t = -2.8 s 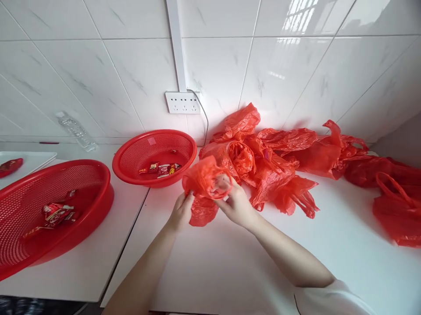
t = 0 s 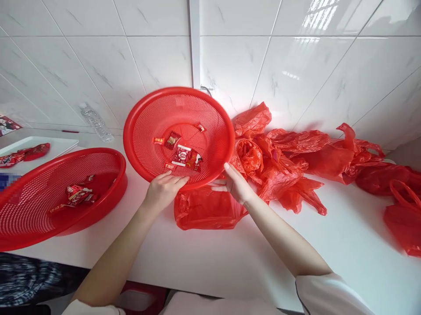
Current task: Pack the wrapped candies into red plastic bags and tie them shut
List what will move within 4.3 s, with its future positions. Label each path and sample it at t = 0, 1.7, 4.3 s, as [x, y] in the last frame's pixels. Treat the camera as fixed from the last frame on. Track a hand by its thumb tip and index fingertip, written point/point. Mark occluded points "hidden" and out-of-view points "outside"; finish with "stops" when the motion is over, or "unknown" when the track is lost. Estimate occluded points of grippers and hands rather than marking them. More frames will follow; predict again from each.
red plastic colander basket: [179, 138] [210, 156] [74, 194]
left hand: [175, 184]/[189, 180] [183, 186]/[183, 186] [177, 186]/[159, 168]
right hand: [222, 165]/[216, 162] [264, 186]/[268, 169] [112, 217]/[110, 206]

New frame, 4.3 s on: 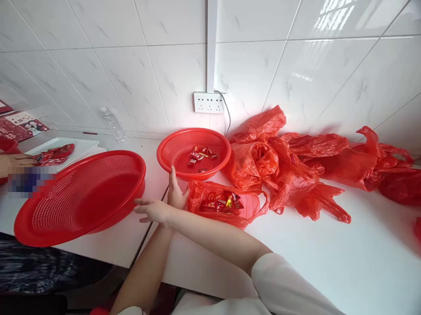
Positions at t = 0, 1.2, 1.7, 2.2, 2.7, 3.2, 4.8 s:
red plastic bag: [224, 205] [235, 191] [252, 204] [239, 196] [241, 203] [235, 193] [231, 210]
left hand: [191, 186]/[174, 168] [198, 164]/[194, 175] [266, 184]/[259, 197] [233, 160]/[245, 166] [239, 177]/[243, 194] [230, 169]/[229, 182] [223, 212]/[221, 211]
right hand: [131, 213]/[129, 202] [300, 158]/[298, 151] [271, 175]/[260, 168] [275, 170]/[270, 171] [252, 170]/[238, 164] [267, 175]/[258, 181] [243, 211]/[236, 208]

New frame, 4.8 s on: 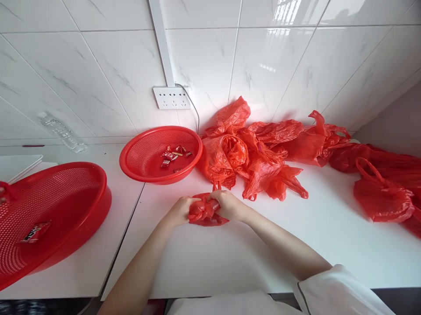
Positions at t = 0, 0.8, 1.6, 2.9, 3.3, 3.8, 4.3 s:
red plastic bag: [207, 210] [279, 204] hidden hidden hidden hidden hidden
red plastic bag: [284, 182] hidden [289, 177] [197, 197] [208, 208] [194, 223] [194, 220]
left hand: [198, 214]/[195, 214] [195, 194]/[197, 193] [201, 200]/[203, 201] [178, 194]/[181, 198] [194, 205]/[206, 205] [202, 217]/[199, 221] [188, 221]/[196, 209]
right hand: [217, 209]/[211, 208] [287, 191]/[291, 192] [300, 185]/[301, 165] [233, 182]/[236, 184] [238, 192]/[238, 194] [211, 208]/[206, 211] [219, 209]/[211, 207]

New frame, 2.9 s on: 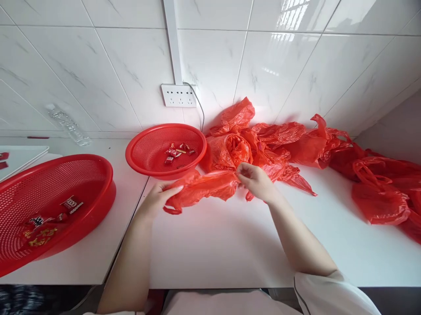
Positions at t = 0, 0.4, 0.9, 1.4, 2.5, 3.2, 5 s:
red plastic colander basket: [166, 151] [166, 151] [166, 151] [166, 151] [167, 149] [203, 147] [77, 178]
red plastic bag: [204, 188] [214, 198] [198, 214] [198, 212] [192, 206] [207, 212] [204, 201]
left hand: [184, 187]/[186, 191] [201, 196]/[212, 197] [205, 211]/[202, 214] [192, 214]/[199, 203] [163, 194]/[157, 195] [165, 191]/[165, 185] unknown
right hand: [237, 177]/[240, 180] [242, 187]/[242, 189] [215, 201]/[210, 205] [221, 205]/[213, 202] [198, 155]/[196, 155] [247, 172]/[243, 170] [200, 179]/[194, 181]

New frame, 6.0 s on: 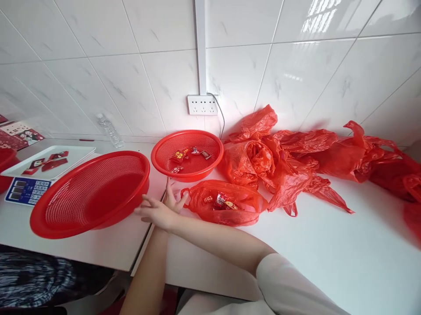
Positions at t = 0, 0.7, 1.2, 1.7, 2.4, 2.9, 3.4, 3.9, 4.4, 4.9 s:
red plastic bag: [224, 203] [223, 199] [230, 198] [242, 180] [231, 195] [236, 186] [241, 204] [232, 196] stops
right hand: [133, 214]/[135, 202] [261, 201]/[254, 199] [260, 205]/[253, 190] [290, 163]/[280, 170] [259, 199]/[254, 182] [257, 164]/[248, 165] [239, 188]/[238, 191] [239, 189]/[241, 185] [244, 188]/[243, 181] [248, 186]/[243, 180]

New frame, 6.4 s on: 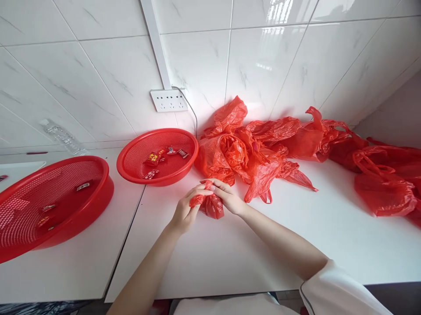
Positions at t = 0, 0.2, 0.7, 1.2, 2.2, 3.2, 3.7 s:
red plastic bag: [210, 204] [212, 206] [202, 209] [206, 214] [208, 205] [407, 165] [407, 165]
left hand: [201, 199]/[213, 193] [199, 200]/[211, 197] [189, 200]/[199, 191] [197, 203]/[208, 205] [194, 193]/[200, 200] [204, 197]/[207, 200] [208, 201]/[210, 206]
right hand: [211, 187]/[203, 185] [210, 197]/[211, 194] [210, 207]/[207, 207] [219, 182]/[219, 187] [226, 199]/[219, 192] [324, 166]/[324, 162] [304, 166]/[304, 171]

